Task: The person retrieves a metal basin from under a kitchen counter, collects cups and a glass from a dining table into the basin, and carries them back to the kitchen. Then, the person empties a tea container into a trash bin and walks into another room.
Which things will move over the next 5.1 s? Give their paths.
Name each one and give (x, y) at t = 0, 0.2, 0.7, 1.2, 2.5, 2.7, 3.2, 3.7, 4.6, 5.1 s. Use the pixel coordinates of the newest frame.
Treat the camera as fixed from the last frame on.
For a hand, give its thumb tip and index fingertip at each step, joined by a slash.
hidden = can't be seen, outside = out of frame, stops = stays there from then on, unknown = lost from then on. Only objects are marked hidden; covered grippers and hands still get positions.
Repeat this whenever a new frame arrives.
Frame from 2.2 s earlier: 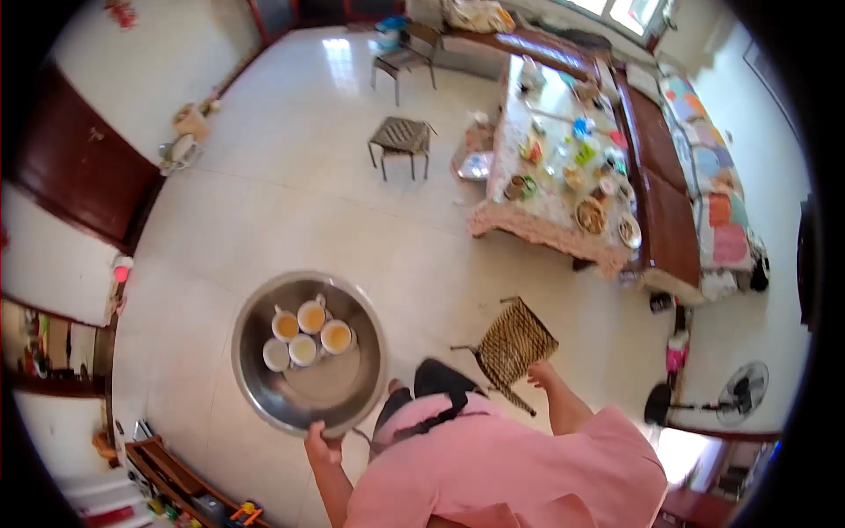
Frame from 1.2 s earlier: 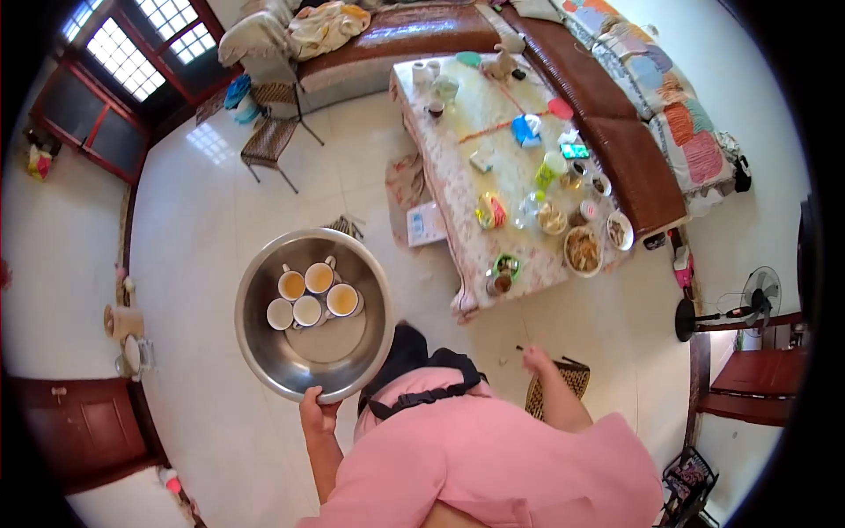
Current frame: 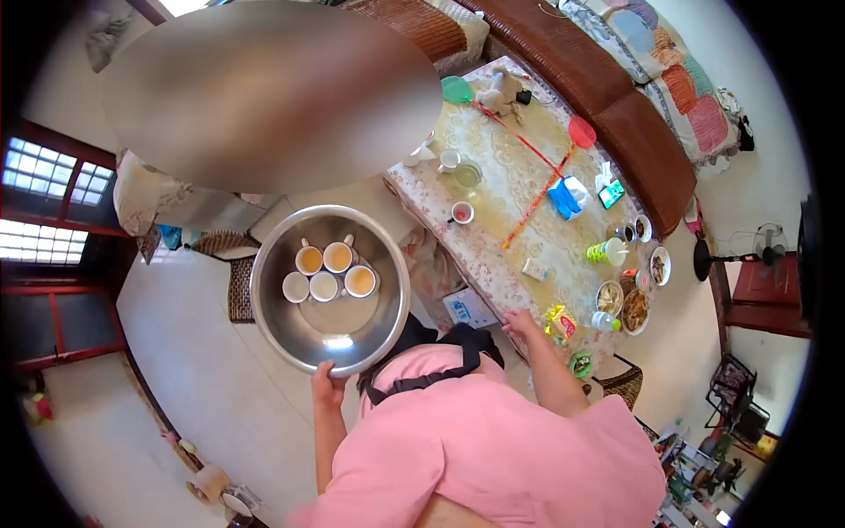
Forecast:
metal basin: (330, 290) (309, 249) (312, 180) (328, 161) (333, 142) (334, 142) (334, 149) (335, 142) (337, 144) (350, 128)
mug with pink inside: (462, 213) (462, 213) (462, 213) (448, 198) (331, 146) (334, 161) (336, 165) (337, 157) stops
white mug: (449, 160) (449, 160) (449, 160) (449, 160) (449, 160) (449, 160) (449, 161) (437, 139) (439, 142) (344, 101)
white blue-rimmed mug of tea: (421, 135) (421, 135) (421, 135) (421, 135) (421, 135) (421, 135) (421, 135) (421, 135) (432, 132) (342, 89)
left hand: (330, 363)/(333, 359) (297, 318)/(302, 317) (283, 228)/(286, 227) (291, 189)/(297, 191) (300, 168)/(304, 170) (300, 168)/(304, 170) (300, 176)/(303, 177) (304, 166)/(307, 168) (303, 170)/(307, 174) (302, 155)/(304, 160)
right hand: (506, 312)/(504, 313) (481, 285)/(479, 283) (472, 214)/(479, 213) (461, 194)/(461, 194) (338, 144)/(343, 150) (390, 121)/(391, 122) (453, 157)/(453, 157) (443, 137)/(442, 132) (441, 138)/(439, 137) (349, 97)/(347, 94)

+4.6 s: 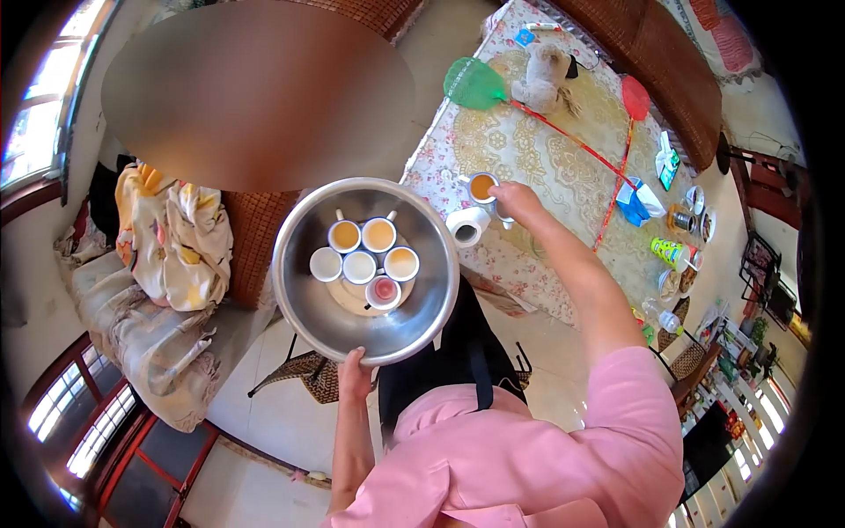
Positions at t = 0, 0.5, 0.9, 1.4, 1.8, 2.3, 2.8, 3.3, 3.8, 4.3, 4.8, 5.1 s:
metal basin: (366, 272) (384, 267) (400, 307) (433, 354) (462, 392) (484, 423) (496, 467) (478, 469) (480, 474) (508, 464) (557, 439) (575, 425)
mug with pink inside: (383, 292) (395, 311) (407, 330) (431, 373) (450, 408) (462, 445) (471, 474) (452, 471) (456, 475) (484, 470) (533, 449) (551, 435)
white mug: (502, 210) (416, 353) (354, 359) (385, 381) (420, 419) (454, 429) (475, 458) (466, 453) (471, 458) (493, 452) (541, 427) (558, 417)
white blue-rimmed mug of tea: (482, 189) (382, 314) (334, 321) (384, 348) (428, 389) (468, 408) (501, 449) (492, 450) (498, 456) (517, 446) (568, 416) (586, 404)
left hand: (359, 351)/(361, 340) (348, 340)/(353, 341) (337, 362)/(342, 355) (360, 391)/(363, 381) (391, 425)/(395, 415) (422, 439)/(420, 431) (453, 462)/(449, 455) (476, 488)/(468, 472) unknown
right hand: (500, 199)/(495, 196) (414, 336)/(407, 330) (349, 343)/(353, 339) (393, 370)/(395, 367) (428, 407)/(430, 405) (480, 491)/(487, 486) (458, 492)/(462, 481) (429, 494)/(434, 486) (432, 497)/(436, 491) (467, 494)/(468, 491) (516, 477)/(518, 470) (537, 464)/(540, 455)

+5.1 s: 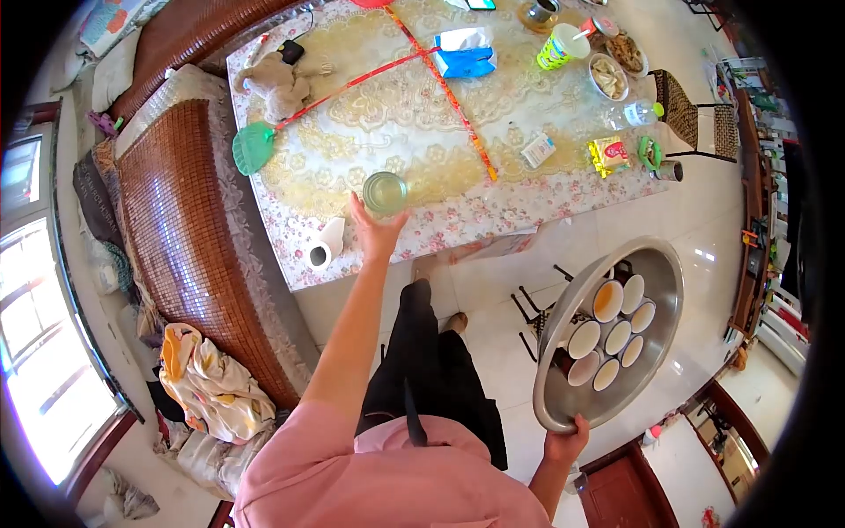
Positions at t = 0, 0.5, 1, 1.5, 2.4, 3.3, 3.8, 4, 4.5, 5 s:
metal basin: (609, 335) (599, 317) (602, 313) (639, 343) (696, 321) hidden hidden hidden hidden hidden
mug with pink inside: (582, 368) (577, 353) (585, 350) (608, 380) hidden hidden hidden hidden hidden hidden
white mug: (582, 339) (573, 325) (574, 324) (599, 351) hidden hidden hidden hidden hidden hidden
white blue-rimmed mug of tea: (605, 301) (592, 286) (588, 284) (616, 309) hidden hidden hidden hidden hidden hidden
clear drinking glass: (384, 193) (385, 192) (403, 242) hidden hidden hidden hidden hidden hidden hidden
left hand: (407, 216)/(352, 196) (402, 202)/(362, 180) (422, 273)/(363, 208) unknown
right hand: (579, 417)/(581, 400) (578, 400)/(582, 381) (592, 399)/(594, 382) (613, 426)/(614, 406) (617, 437)/(616, 417) (619, 439)/(618, 422) (614, 435)/(611, 419) (609, 423)/(602, 410) (604, 423)/(599, 411) (600, 421)/(599, 406)

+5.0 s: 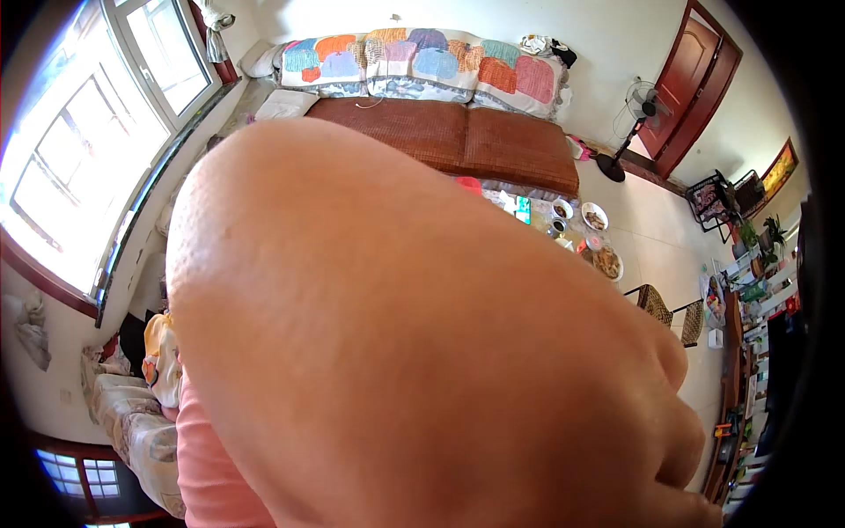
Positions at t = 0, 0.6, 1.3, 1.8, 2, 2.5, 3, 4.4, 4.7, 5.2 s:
metal basin: hidden (518, 374) (503, 374) (501, 374) (501, 375) (498, 389) (512, 419) (610, 418) (616, 407) (614, 408)
mug with pink inside: hidden (499, 410) hidden hidden hidden hidden hidden (585, 428) (593, 413) (592, 411)
white mug: hidden (487, 389) (473, 382) (463, 377) (463, 377) (464, 383) (479, 408) (588, 411) (596, 401) (595, 401)
white blue-rimmed mug of tea: hidden (493, 353) (478, 354) (476, 353) (477, 354) (481, 362) (501, 392) (608, 399) stops
clear drinking glass: hidden (530, 341) (524, 389) (523, 387) (518, 388) (510, 401) (517, 440) (602, 443) (613, 427) (611, 426)
left hand: (476, 436)/(572, 311) (501, 371)/(573, 267) (513, 412)/(535, 359) (512, 410)/(535, 362) (506, 410)/(530, 365) (491, 423)/(526, 385) (494, 458)/(535, 431) (547, 231)/(545, 227) (551, 232)/(563, 216) (549, 237)/(551, 219)
right hand: (531, 468)/(531, 460) (516, 448)/(521, 436) (505, 443)/(511, 429) (501, 445)/(509, 430) (498, 445)/(508, 431) (481, 454)/(491, 443) (482, 483)/(488, 474) (583, 452)/(584, 448) (597, 427)/(595, 426) (597, 422)/(593, 425)

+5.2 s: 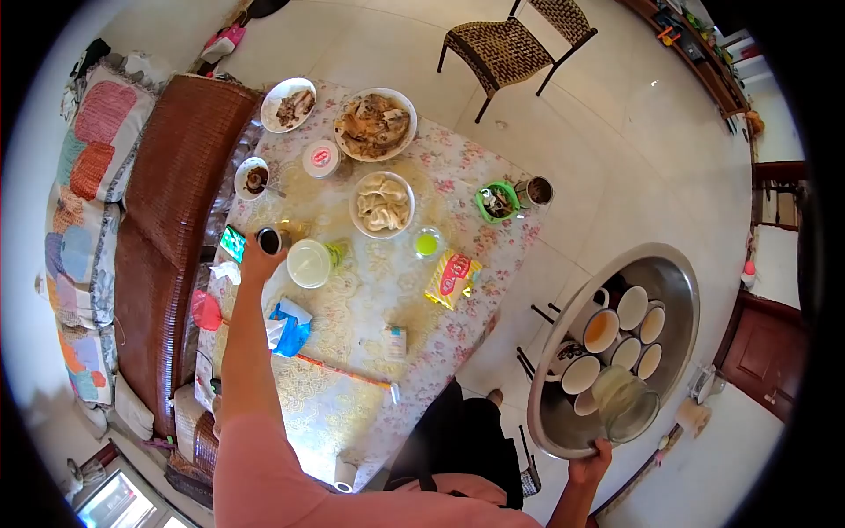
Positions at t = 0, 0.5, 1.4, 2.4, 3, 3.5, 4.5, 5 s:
metal basin: (613, 350) (614, 350) (631, 401) (682, 393) (716, 299) (732, 166) outside outside
mug with pink inside: (585, 403) (586, 400) (610, 436) (657, 421) (698, 330) (730, 192) outside outside
white mug: (580, 374) (580, 370) (600, 415) (661, 394) (697, 298) (719, 165) outside outside
white blue-rimmed mug of tea: (598, 329) (596, 325) (613, 383) (679, 369) (710, 270) (717, 141) outside outside
clear drinking glass: (625, 403) (624, 398) (639, 426) (681, 415) (717, 322) (739, 186) outside outside
glass teapot with strainer: (273, 240) (266, 268) (319, 471) (552, 450) (642, 273) (671, 55) outside outside
left hand: (285, 253)/(257, 233) (282, 277)/(252, 273) (341, 494)/(294, 489) (567, 484)/(549, 470) (673, 311)/(663, 252) (703, 78)/(678, 27) unknown
right hand: (598, 442)/(599, 418) (600, 439)/(602, 417) (623, 463)/(624, 458) (654, 454)/(657, 451) (700, 369)/(700, 368) (746, 226)/(745, 224) outside outside

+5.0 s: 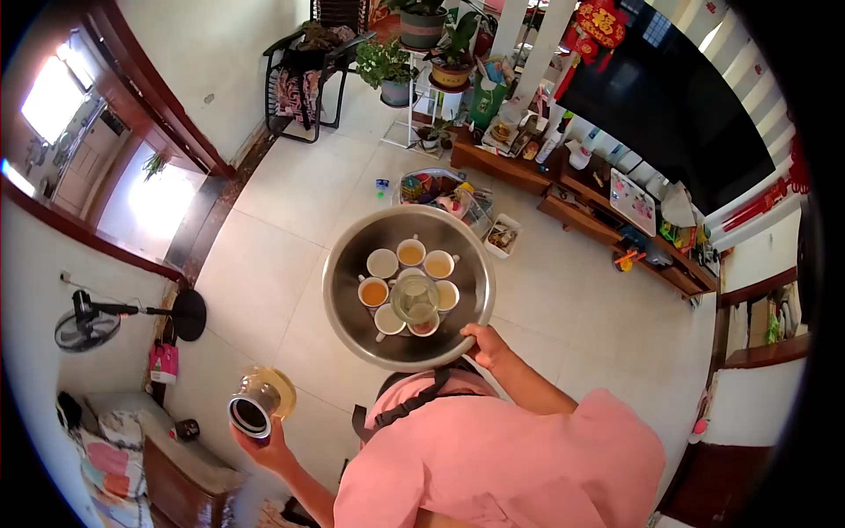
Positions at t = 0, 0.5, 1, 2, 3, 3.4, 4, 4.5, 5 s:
metal basin: (408, 286) (255, 195) (170, 166) (106, 158) (83, 157) (78, 153) (77, 147) (74, 145) (65, 155)
mug with pink inside: (424, 323) (268, 213) (178, 176) (110, 159) (86, 157) (80, 153) (80, 146) (76, 145) (67, 154)
white mug: (388, 318) (245, 222) (165, 186) (104, 168) (81, 165) (75, 161) (75, 153) (72, 151) (64, 160)
white blue-rimmed mug of tea: (374, 292) (232, 208) (158, 179) (100, 169) (79, 166) (74, 161) (73, 154) (70, 152) (62, 161)
clear drinking glass: (416, 298) (260, 205) (175, 167) (108, 156) (84, 157) (79, 154) (78, 147) (74, 145) (65, 155)
glass teapot with strainer: (260, 403) (161, 295) (111, 224) (76, 170) (66, 162) (66, 153) (61, 153) (57, 156) (51, 162)
left hand: (276, 420)/(234, 417) (168, 305)/(139, 310) (115, 228)/(98, 236) (79, 169)/(72, 176) (67, 162)/(63, 167) (67, 154)/(64, 157) (62, 151)/(58, 156) (58, 154)/(54, 159) (53, 160)/(49, 166)
right hand: (463, 329)/(463, 328) (295, 207)/(296, 207) (192, 162)/(193, 161) (117, 146)/(118, 147) (90, 146)/(91, 148) (85, 145)/(85, 145) (83, 138)/(84, 139) (79, 138)/(79, 138) (71, 147)/(71, 148)

